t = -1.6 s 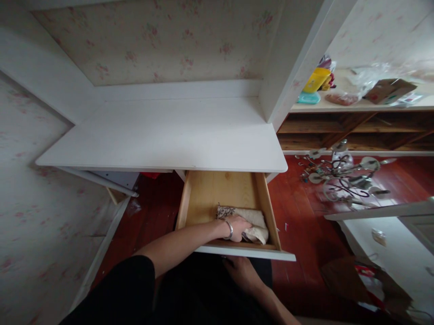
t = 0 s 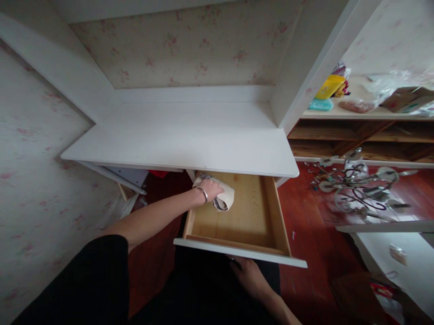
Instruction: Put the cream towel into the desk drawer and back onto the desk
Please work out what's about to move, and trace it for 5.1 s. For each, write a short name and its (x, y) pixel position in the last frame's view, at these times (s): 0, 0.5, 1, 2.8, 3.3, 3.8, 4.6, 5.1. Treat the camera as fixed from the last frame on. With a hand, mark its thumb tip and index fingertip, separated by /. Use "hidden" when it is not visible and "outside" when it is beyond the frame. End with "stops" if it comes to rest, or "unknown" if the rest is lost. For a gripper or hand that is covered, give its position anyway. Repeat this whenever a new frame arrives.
cream towel: (218, 193) (198, 211) (203, 193) (244, 180) (261, 192) (278, 236) (215, 226) (199, 225)
left hand: (217, 195)/(220, 196) (196, 215)/(193, 221) (203, 192)/(201, 196) (254, 174)/(252, 174) (273, 197)/(269, 193) (259, 248)/(264, 247) (201, 222)/(208, 221) (185, 227)/(196, 222)

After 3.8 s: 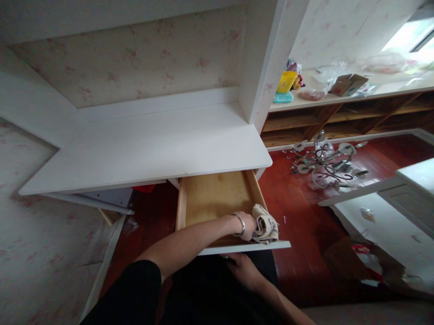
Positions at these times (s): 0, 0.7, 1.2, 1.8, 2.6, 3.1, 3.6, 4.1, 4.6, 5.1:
cream towel: (262, 225) (202, 230) (188, 232) (186, 194) (193, 187) (237, 182) (245, 185) (255, 189) (267, 232) (194, 238)
left hand: (248, 241)/(252, 239) (188, 229)/(196, 226) (174, 238)/(185, 231) (183, 195)/(188, 193) (188, 187)/(194, 184) (230, 184)/(236, 174) unknown

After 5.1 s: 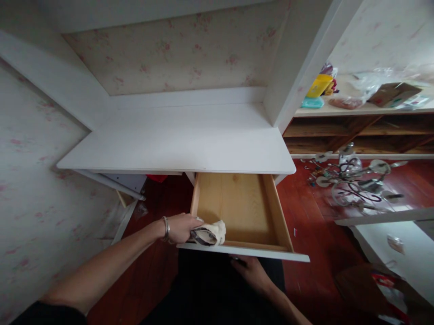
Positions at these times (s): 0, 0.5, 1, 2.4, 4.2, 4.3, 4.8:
cream towel: (208, 233) (173, 223) (185, 231) hidden (224, 191) (218, 191) (212, 188)
white-fronted wooden drawer: (239, 215) (240, 209) (237, 187) (232, 180) stops
left hand: (193, 237)/(201, 238) (164, 230)/(162, 215) (178, 229)/(180, 222) unknown
right hand: (233, 261)/(228, 255) (231, 246)/(227, 243) (230, 201)/(227, 201) (277, 157)/(278, 152) (274, 161)/(273, 157) (275, 161)/(274, 155) (275, 161)/(273, 160)

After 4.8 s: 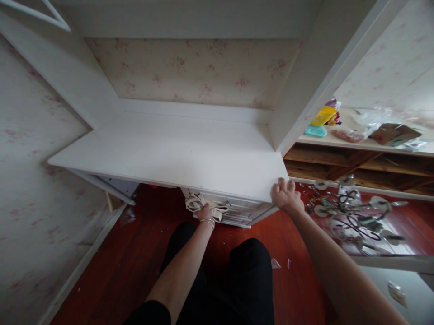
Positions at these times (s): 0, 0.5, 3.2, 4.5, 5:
cream towel: (207, 206) hidden (199, 204) (241, 215) (209, 209)
right hand: (276, 189)/(273, 187) (277, 190)/(274, 186) (277, 184)/(280, 179) stops

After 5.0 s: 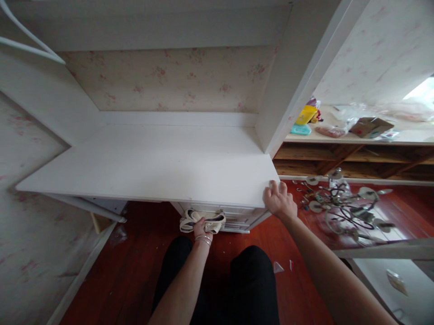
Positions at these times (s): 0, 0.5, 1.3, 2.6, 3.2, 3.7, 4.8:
cream towel: (203, 221) (171, 221) (189, 170) (192, 170) (192, 171) (190, 171) (187, 173)
left hand: (206, 217)/(203, 213) (171, 216)/(170, 209) (190, 184)/(189, 183) (191, 177)/(194, 176) (187, 179)/(190, 178) (181, 180)/(186, 180) (204, 187)/(209, 183)

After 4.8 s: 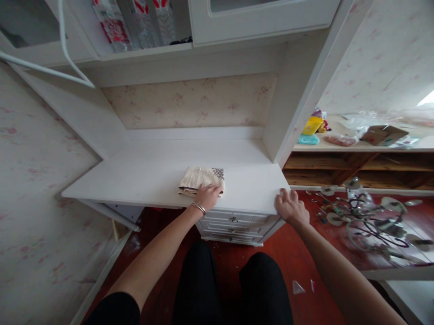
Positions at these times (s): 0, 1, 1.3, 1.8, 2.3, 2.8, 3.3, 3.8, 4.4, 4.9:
white-fronted wooden drawer: (233, 218) (233, 218) (233, 218) (233, 218) (233, 218) (233, 218) (234, 219) (234, 218) (235, 217) (240, 239)
left hand: (219, 193)/(223, 190) (224, 199)/(227, 190) (223, 199)/(226, 191) (231, 230)/(236, 229) (239, 239)/(238, 223) (236, 231)/(238, 218) (236, 227)/(239, 220) (236, 225)/(239, 220) (235, 221)/(238, 224) (239, 272)/(243, 278)

